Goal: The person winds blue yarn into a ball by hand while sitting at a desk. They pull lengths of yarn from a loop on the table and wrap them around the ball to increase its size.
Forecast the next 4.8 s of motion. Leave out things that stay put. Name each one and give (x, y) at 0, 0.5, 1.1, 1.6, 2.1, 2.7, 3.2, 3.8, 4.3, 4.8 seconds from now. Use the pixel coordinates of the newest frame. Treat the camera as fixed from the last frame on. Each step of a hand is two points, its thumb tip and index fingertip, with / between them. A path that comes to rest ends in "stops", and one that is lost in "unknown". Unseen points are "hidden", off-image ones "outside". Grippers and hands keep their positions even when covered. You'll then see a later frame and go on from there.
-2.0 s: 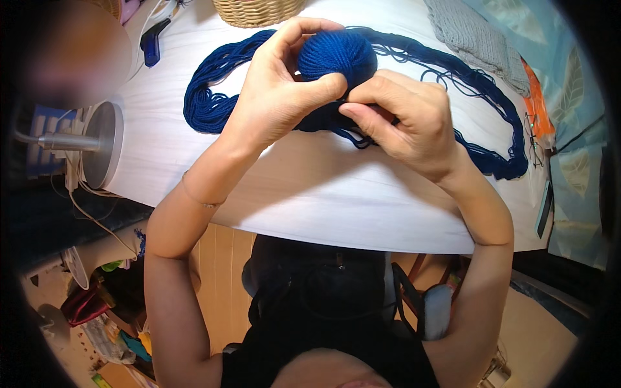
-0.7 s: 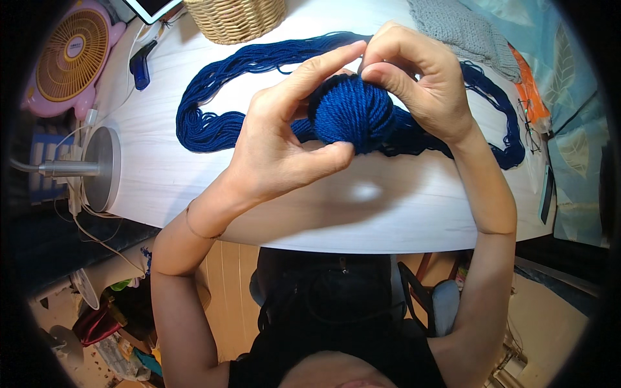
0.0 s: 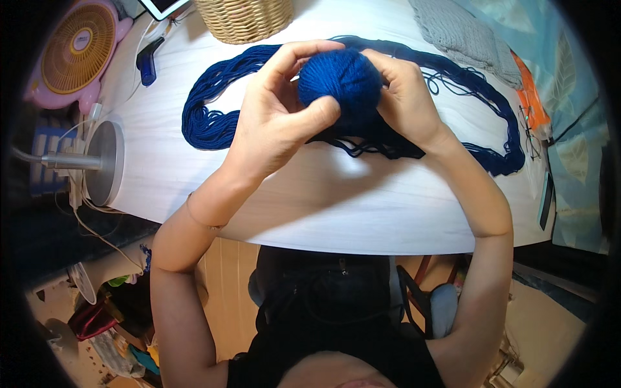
blue yarn ball: (340, 85) (317, 69) (331, 90) (349, 106) (351, 105) (356, 110) (344, 92) (331, 81) (314, 70) (328, 86)
left hand: (333, 103)/(338, 50) (317, 78)/(314, 35) (340, 103)/(342, 59) (346, 122)/(360, 68) (342, 127)/(368, 57) (339, 129)/(370, 59) (340, 110)/(343, 55) (333, 99)/(331, 49) (317, 83)/(313, 37) (331, 103)/(339, 56)
right hand: (349, 77)/(348, 74) (337, 118)/(334, 112) (352, 106)/(361, 91) (366, 77)/(369, 71) (364, 65)/(362, 64) (360, 65)/(357, 66) (349, 74)/(346, 79) (326, 127)/(331, 91) (329, 128)/(330, 114) (344, 114)/(355, 99)

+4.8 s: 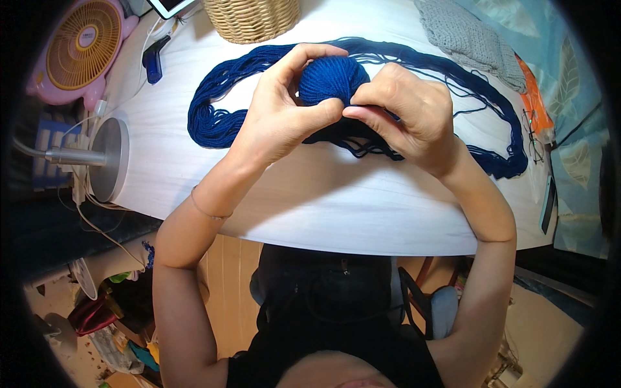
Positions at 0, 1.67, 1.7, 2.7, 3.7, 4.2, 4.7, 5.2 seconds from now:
blue yarn ball: (334, 87) (359, 113) (359, 113) (324, 69) (330, 80) (342, 99) (357, 108) (354, 108)
left hand: (337, 104)/(345, 58) (349, 135)/(368, 59) (348, 136)/(367, 56) (322, 79)/(311, 34) (335, 93)/(334, 52) (342, 113)/(354, 65) (348, 130)/(370, 60) (337, 129)/(366, 70)
right hand: (349, 114)/(360, 101) (368, 80)/(377, 73) (369, 79)/(377, 72) (346, 105)/(340, 99) (343, 119)/(354, 108) (359, 104)/(369, 91) (369, 77)/(372, 72) (362, 67)/(362, 74)

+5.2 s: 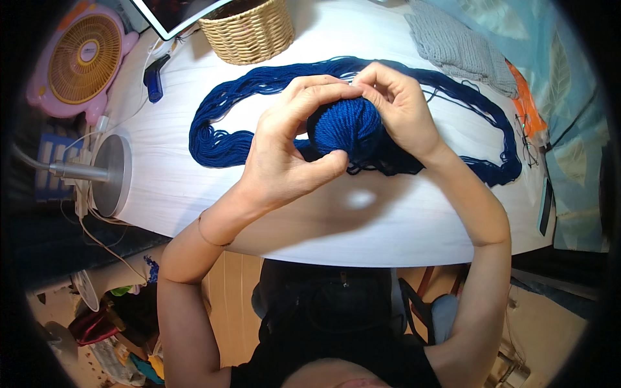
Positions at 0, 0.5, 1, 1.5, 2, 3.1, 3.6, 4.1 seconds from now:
blue yarn ball: (345, 128) (329, 103) (333, 112) (313, 92) (319, 105) (581, 109) (106, 115) (61, 279)
left hand: (330, 149)/(355, 92) (328, 124)/(327, 74) (336, 138)/(333, 83) (322, 106)/(309, 64) (322, 118)/(320, 77) unknown
right hand: (353, 87)/(353, 94) (334, 156)/(333, 117) (333, 157)/(332, 107) (336, 138)/(337, 128) (367, 154)/(375, 140) (481, 83)/(471, 84) (525, 102)/(513, 101) (509, 161)/(508, 152)

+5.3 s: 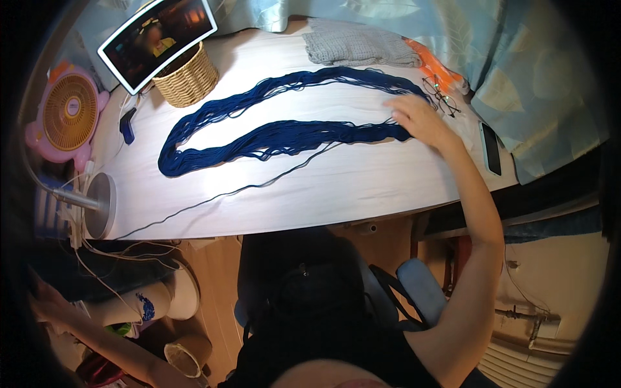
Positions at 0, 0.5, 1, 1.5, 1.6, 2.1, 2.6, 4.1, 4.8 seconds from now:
blue yarn ball: hidden (59, 133) (81, 88) (225, 105) (225, 108) (229, 126) (228, 123) (221, 123) (228, 133)
right hand: (397, 114)/(397, 108) (312, 134)/(297, 83) outside (249, 106)/(232, 72) (229, 110)/(222, 86) (229, 140)/(229, 103) (239, 134)/(225, 104) (228, 138)/(235, 133) unknown

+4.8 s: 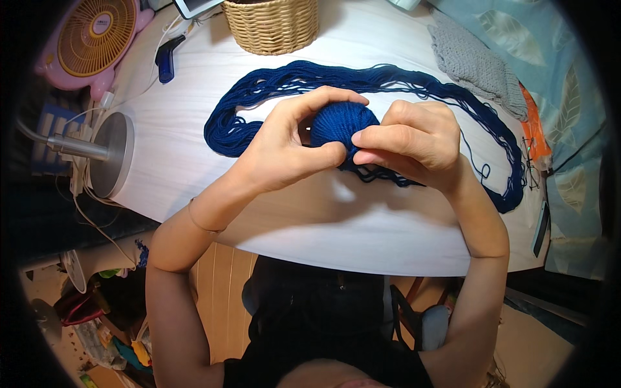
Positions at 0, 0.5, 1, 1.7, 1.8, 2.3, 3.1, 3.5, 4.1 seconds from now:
blue yarn ball: (344, 133) (341, 123) (341, 131) (352, 147) (350, 139) (342, 122) (356, 143) (353, 133) (336, 101)
left hand: (333, 152)/(359, 104) (337, 136)/(354, 94) (336, 144)/(357, 99) (343, 165)/(375, 110) (343, 156)/(368, 105) (341, 138)/(356, 95) (346, 164)/(367, 95) (328, 157)/(367, 96) (331, 124)/(337, 67)

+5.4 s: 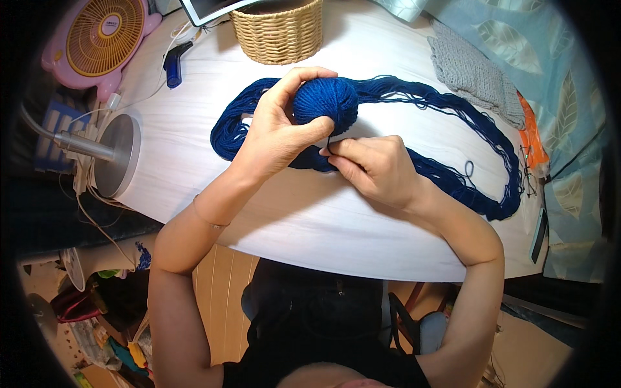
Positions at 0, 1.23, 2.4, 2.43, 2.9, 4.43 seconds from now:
blue yarn ball: (326, 107) (347, 144) (336, 113) (334, 111) (332, 112) hidden
left hand: (330, 120)/(333, 81) (339, 163)/(360, 112) (331, 124)/(341, 78) (331, 120)/(339, 76) (330, 117)/(330, 82) unknown
right hand: (335, 158)/(335, 154) (365, 138)/(375, 124) (354, 122)/(355, 116) (354, 125)/(354, 117) (338, 166)/(341, 158) (467, 204)/(473, 177)

